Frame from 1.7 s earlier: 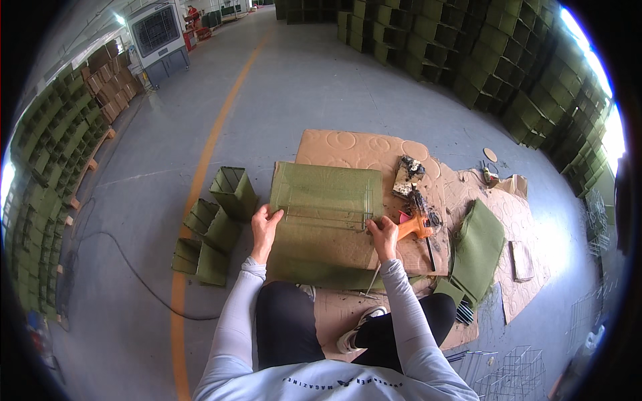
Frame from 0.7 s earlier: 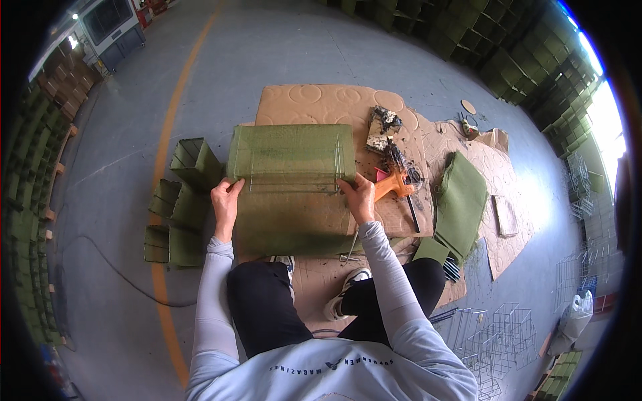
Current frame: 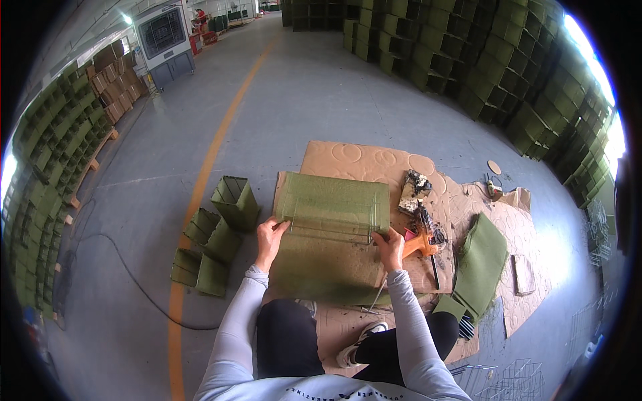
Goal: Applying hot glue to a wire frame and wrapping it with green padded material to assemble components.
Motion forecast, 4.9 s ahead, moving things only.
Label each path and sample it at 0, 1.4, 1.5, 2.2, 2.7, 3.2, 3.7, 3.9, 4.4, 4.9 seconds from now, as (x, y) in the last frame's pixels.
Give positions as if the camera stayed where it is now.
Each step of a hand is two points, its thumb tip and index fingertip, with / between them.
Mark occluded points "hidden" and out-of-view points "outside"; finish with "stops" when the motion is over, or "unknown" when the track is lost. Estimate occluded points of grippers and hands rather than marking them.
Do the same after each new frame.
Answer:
left hand: (286, 223)/(282, 225) (287, 229)/(286, 228) (287, 229)/(285, 228) (284, 229)/(283, 228) (288, 227)/(284, 227) (291, 206)/(295, 209) (287, 201)/(290, 203) (288, 205)/(291, 207) (290, 227)/(289, 225) (292, 231)/(292, 227)
right hand: (373, 234)/(376, 232) (370, 240)/(376, 241) (370, 240)/(376, 242) (369, 244)/(377, 242) (372, 241)/(378, 239) (386, 216)/(391, 220) (389, 217)/(392, 221) (388, 221)/(392, 225) (382, 234)/(388, 231) (383, 238)/(385, 238)

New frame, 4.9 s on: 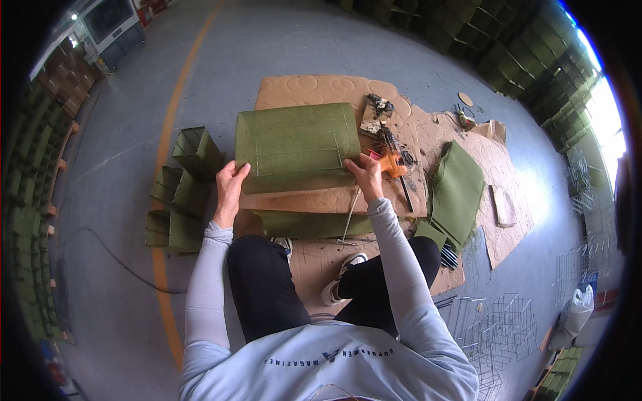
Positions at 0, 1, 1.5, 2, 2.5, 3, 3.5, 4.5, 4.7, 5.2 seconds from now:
left hand: (248, 165)/(248, 162) (245, 168)/(248, 167) (248, 170)/(247, 172) (248, 170)/(248, 171) (256, 186)/(257, 182) (272, 166)/(270, 173) (266, 178)/(266, 183) (256, 184)/(256, 185) (257, 184)/(257, 187) (259, 180)/(255, 194)
right hand: (345, 161)/(347, 161) (346, 166)/(351, 170) (354, 148)/(353, 154) (353, 144)/(351, 151) (363, 158)/(360, 165) (374, 143)/(371, 145) (368, 147)/(367, 150) (345, 166)/(346, 166) stops

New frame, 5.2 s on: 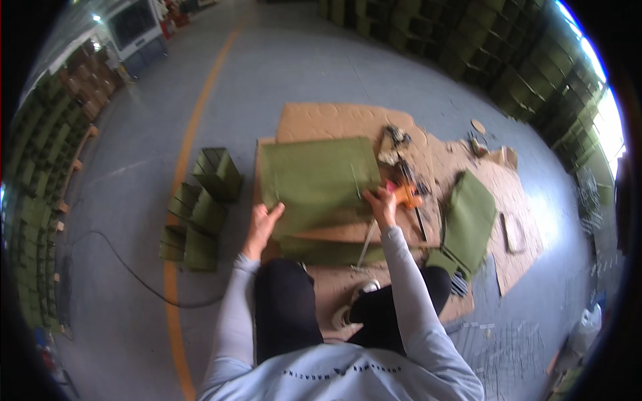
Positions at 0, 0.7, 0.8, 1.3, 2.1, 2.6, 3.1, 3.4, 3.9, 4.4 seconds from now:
wire frame with green fabric wrap: (320, 182) (322, 181) (322, 183) (318, 180) (320, 176) (323, 158) stops
left hand: (283, 206)/(277, 218) (286, 204)/(272, 216) (287, 206)/(270, 220) (283, 203)/(270, 218) (277, 191)/(263, 203) (277, 160)/(271, 149) (282, 160)/(289, 148) (297, 172)/(301, 163) (293, 175)/(297, 166) (292, 182)/(296, 174)
right hand: (364, 193)/(369, 195) (365, 194)/(375, 202) (364, 195)/(376, 203) (358, 194)/(368, 196) (363, 187)/(371, 185) (366, 156)/(377, 153) (372, 154)/(371, 144) (374, 155)/(373, 150) (332, 192)/(326, 175) (327, 184)/(323, 169)

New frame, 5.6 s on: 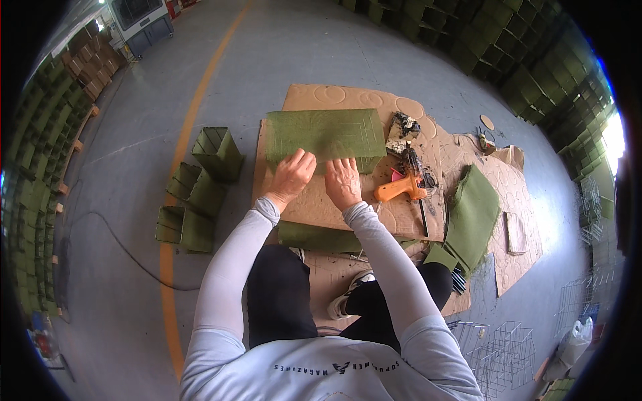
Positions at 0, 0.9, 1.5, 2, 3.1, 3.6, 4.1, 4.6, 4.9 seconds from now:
left hand: (308, 168)/(312, 157) (304, 164)/(310, 158) (301, 162)/(306, 158) (301, 161)/(305, 157) (306, 166)/(308, 162) (311, 165)/(313, 160) (278, 166)/(274, 169) (277, 156)/(278, 157) (276, 157)/(276, 164)
right hand: (331, 173)/(329, 155) (355, 142)/(360, 153) (361, 153)/(355, 161) (361, 153)/(355, 157) (365, 155)/(360, 160) (346, 140)/(353, 132) (338, 148)/(348, 126) stops

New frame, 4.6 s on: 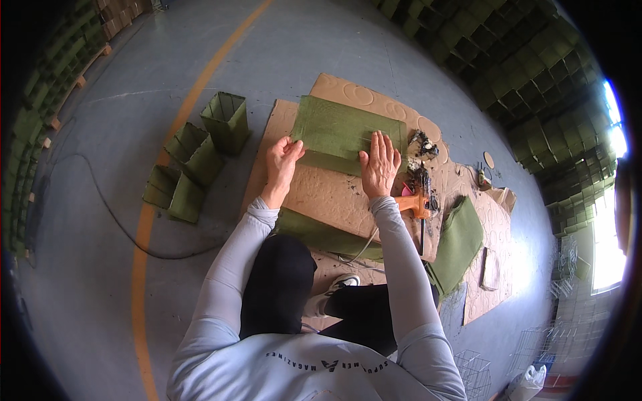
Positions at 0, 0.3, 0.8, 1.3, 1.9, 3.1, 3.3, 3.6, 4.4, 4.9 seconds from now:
left hand: (301, 141)/(301, 143) (300, 142)/(298, 149) (304, 139)/(303, 150) (298, 144)/(298, 151) (347, 150)/(368, 127) (354, 159)/(375, 151) (354, 160)/(375, 151) (355, 163)/(370, 155) (354, 163)/(363, 158) (350, 162)/(359, 158)
right hand: (363, 151)/(378, 133) (362, 152)/(378, 134) (361, 154)/(378, 135) (356, 152)/(376, 134) (353, 155)/(374, 134) (394, 163)/(386, 168) (394, 166)/(386, 169) (392, 166)/(385, 169) (388, 165)/(382, 170) (382, 165)/(377, 171)

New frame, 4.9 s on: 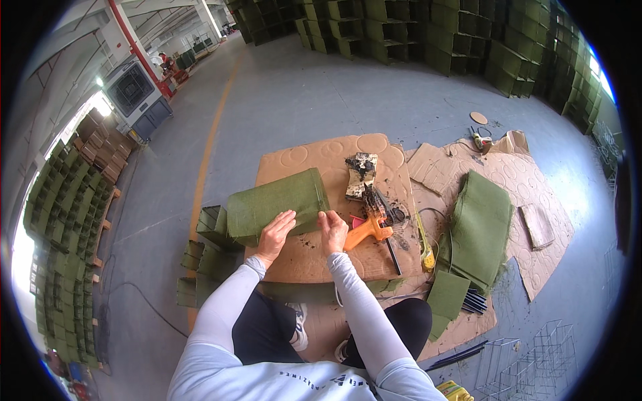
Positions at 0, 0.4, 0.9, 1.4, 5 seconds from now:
orange hot glue gun: (374, 223) (374, 223) (380, 221) (386, 232) (320, 256)
left hand: (289, 226)/(294, 219) (291, 223)/(297, 218) (296, 222)/(300, 218) (293, 218)/(294, 214) (282, 205)/(284, 202)
right hand: (322, 212)/(324, 219) (360, 235)/(364, 238) (360, 223)/(376, 237) (371, 242)/(378, 232) (311, 267)/(314, 256)

